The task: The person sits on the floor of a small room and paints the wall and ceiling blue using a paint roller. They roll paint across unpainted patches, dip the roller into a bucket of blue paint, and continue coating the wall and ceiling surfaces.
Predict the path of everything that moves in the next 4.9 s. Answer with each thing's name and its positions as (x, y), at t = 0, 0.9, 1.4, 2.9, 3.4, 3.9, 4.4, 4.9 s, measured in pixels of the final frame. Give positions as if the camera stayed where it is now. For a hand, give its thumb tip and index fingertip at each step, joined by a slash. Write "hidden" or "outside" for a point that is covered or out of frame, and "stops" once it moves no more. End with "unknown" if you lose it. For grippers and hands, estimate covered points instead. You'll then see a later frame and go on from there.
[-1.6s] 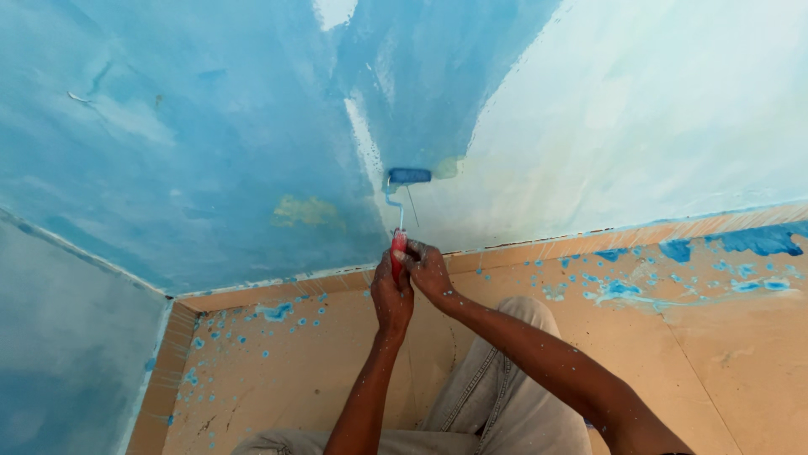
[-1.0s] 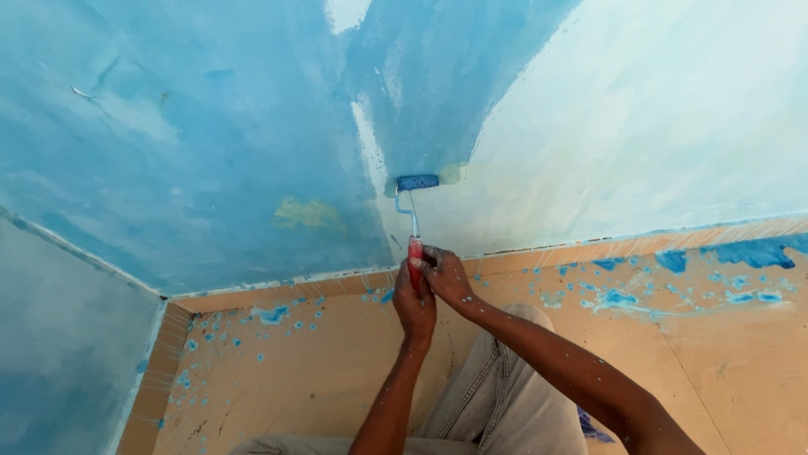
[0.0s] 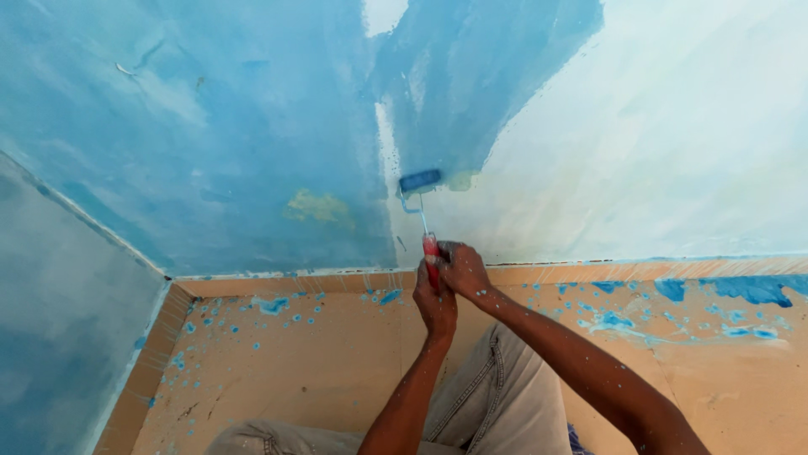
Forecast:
small blue paint roller with red handle: (429, 238) (405, 202) (434, 243) (394, 239) (392, 273) (380, 273) (376, 232) (386, 241)
left hand: (442, 259)/(432, 244) (430, 226)/(426, 217) (448, 260)/(446, 248) (407, 262)/(398, 247) (395, 288)/(392, 275) (385, 289)/(381, 273) (379, 256)/(375, 238) (394, 262)/(390, 249)
right hand: (428, 257)/(436, 256) (410, 225)/(425, 225) (434, 262)/(445, 262) (392, 259)/(401, 254) (386, 284)/(391, 275) (374, 283)/(380, 276) (369, 248)/(373, 237) (383, 259)/(387, 252)

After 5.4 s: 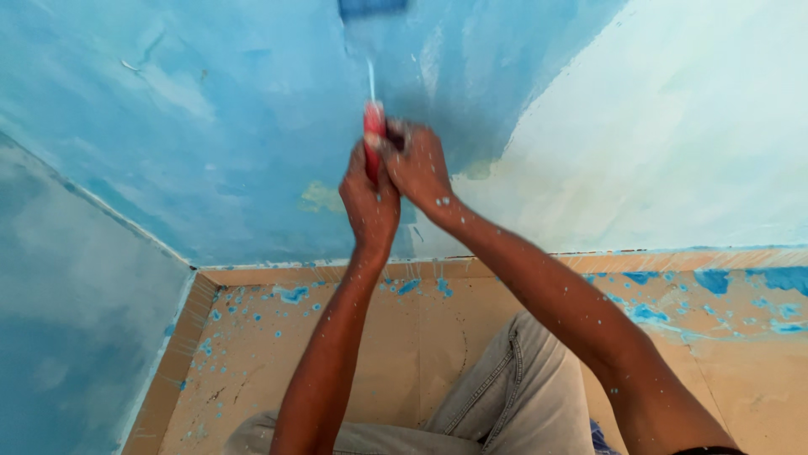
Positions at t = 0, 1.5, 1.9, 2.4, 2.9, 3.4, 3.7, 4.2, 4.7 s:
small blue paint roller with red handle: (374, 107) (386, 135) (378, 63) outside (338, 31) (355, 91) outside (375, 1) (346, 38)
left hand: (384, 154)/(378, 135) (395, 172)/(389, 152) (396, 118)/(390, 100) (368, 41)/(368, 25) (335, 74)/(335, 57) (363, 130)/(362, 113) (389, 22)/(391, 11) (404, 60)/(405, 52) (365, 89)/(367, 82)
right hand: (372, 141)/(377, 141) (382, 160)/(386, 164) (379, 101)/(386, 106) (355, 12)/(355, 25) (327, 67)/(331, 72) (349, 119)/(349, 122) (368, 1)/(377, 8) (382, 45)/(390, 51) (346, 74)/(348, 85)

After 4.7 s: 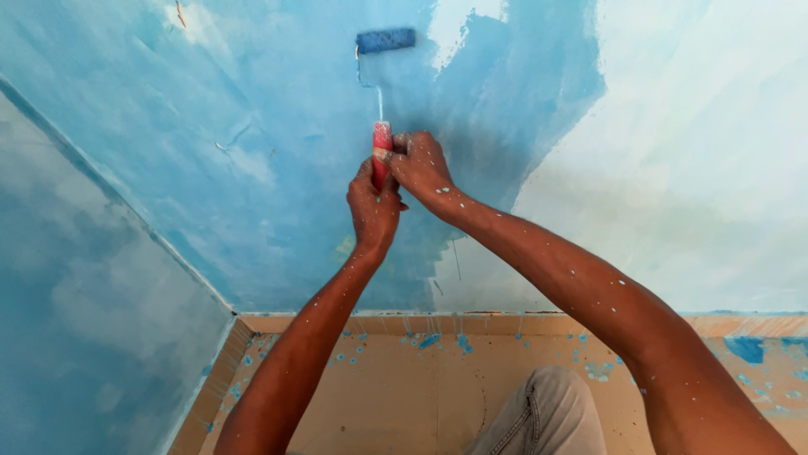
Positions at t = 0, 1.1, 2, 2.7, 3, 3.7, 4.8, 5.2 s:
small blue paint roller with red handle: (381, 126) (389, 79) (452, 159) (432, 140) (431, 148) (424, 154) (453, 138) (469, 144)
left hand: (394, 163)/(396, 158) (397, 129)/(397, 117) (474, 190)/(466, 177) (440, 174)/(436, 155) (436, 187)/(435, 170) (424, 189)/(425, 176) (453, 177)/(454, 159) (476, 183)/(470, 162)
right hand: (380, 152)/(381, 160) (386, 109)/(388, 115) (453, 181)/(456, 183) (427, 164)/(431, 164) (423, 172)/(425, 173) (413, 176)/(415, 176) (444, 160)/(444, 164) (464, 167)/(464, 170)

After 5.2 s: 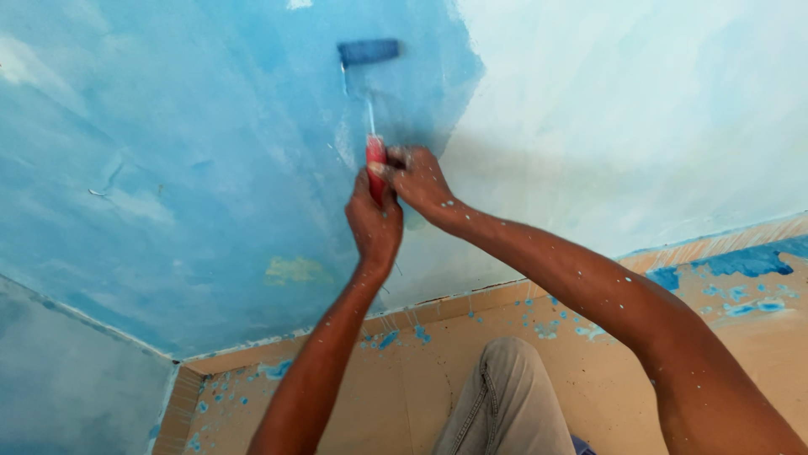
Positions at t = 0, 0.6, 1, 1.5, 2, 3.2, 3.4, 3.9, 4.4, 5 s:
small blue paint roller with red handle: (374, 140) (391, 115) (377, 65) (366, 40) (358, 20) (385, 77) (388, 60) (405, 84) (413, 106) (417, 98)
left hand: (388, 179)/(379, 159) (409, 150)/(400, 135) (397, 120)/(390, 104) (379, 105)/(375, 94) (350, 90)/(353, 70) (387, 133)/(388, 121) (389, 117)/(391, 103) (413, 137)/(411, 121) (418, 158)/(415, 137) (419, 149)/(416, 130)
right hand: (375, 164)/(377, 167) (395, 139)/(396, 144) (382, 101)/(386, 104) (368, 79)/(368, 84) (350, 57)/(346, 66) (380, 107)/(379, 115) (381, 92)/(381, 99) (402, 114)/(402, 120) (405, 132)/(405, 138) (409, 126)/(408, 130)

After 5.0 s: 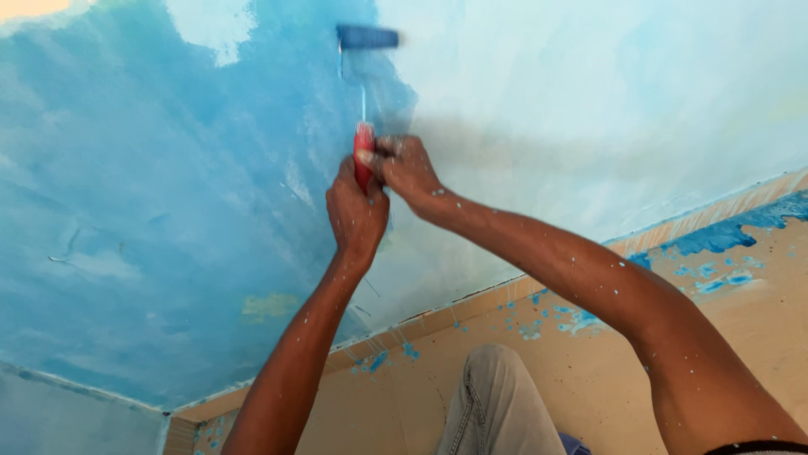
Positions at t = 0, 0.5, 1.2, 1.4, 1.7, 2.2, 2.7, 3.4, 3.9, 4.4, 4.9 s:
small blue paint roller with red handle: (364, 128) (375, 140) (384, 124) (390, 65) (384, 162) (400, 109) (408, 103) (417, 208) (409, 234) (404, 222) (416, 265)
left hand: (371, 176)/(367, 158) (383, 184)/(378, 166) (393, 170)/(388, 148) (394, 135)/(392, 115) (393, 203)/(384, 185) (408, 163)/(402, 143) (413, 163)/(409, 147) (424, 245)/(417, 223) (414, 270)/(405, 253) (408, 261)/(390, 239) (435, 290)/(421, 274)
right hand: (360, 154)/(361, 158) (369, 163)/(368, 168) (379, 145)/(381, 149) (390, 100)/(388, 105) (379, 184)/(378, 191) (395, 137)/(399, 140) (408, 134)/(409, 138) (419, 232)/(416, 232) (409, 258)/(407, 257) (405, 247)/(403, 243) (418, 286)/(420, 272)

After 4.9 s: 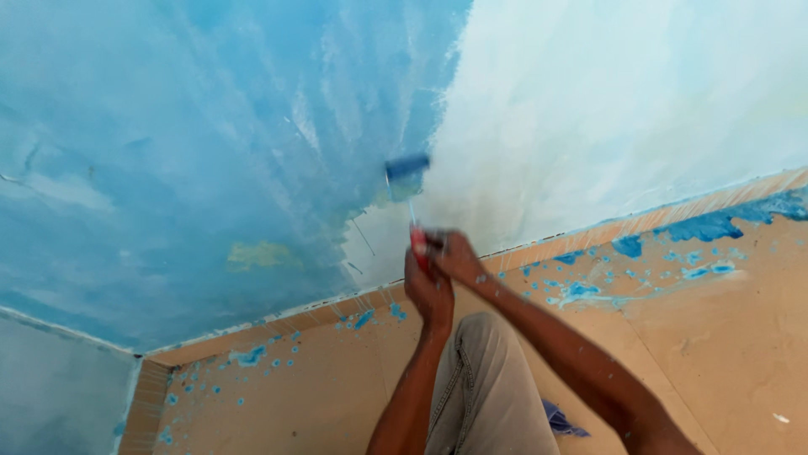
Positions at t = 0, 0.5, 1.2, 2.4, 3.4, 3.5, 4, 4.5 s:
small blue paint roller with red handle: (415, 226) (438, 241) (396, 267) (405, 199) (390, 157) (419, 183) (358, 187) (334, 202)
left hand: (434, 253)/(421, 236) (454, 264)/(438, 246) (410, 286)/(392, 269) (425, 215)/(411, 205) (430, 167)/(429, 164) (455, 191)/(452, 191) (388, 203)/(370, 195) (346, 222)/(336, 209)
right hand: (414, 248)/(417, 233) (438, 257)/(439, 247) (391, 280)/(393, 274) (404, 213)/(408, 197) (410, 178)/(429, 174) (429, 202)/(440, 199) (362, 207)/(374, 197) (333, 221)/(337, 216)

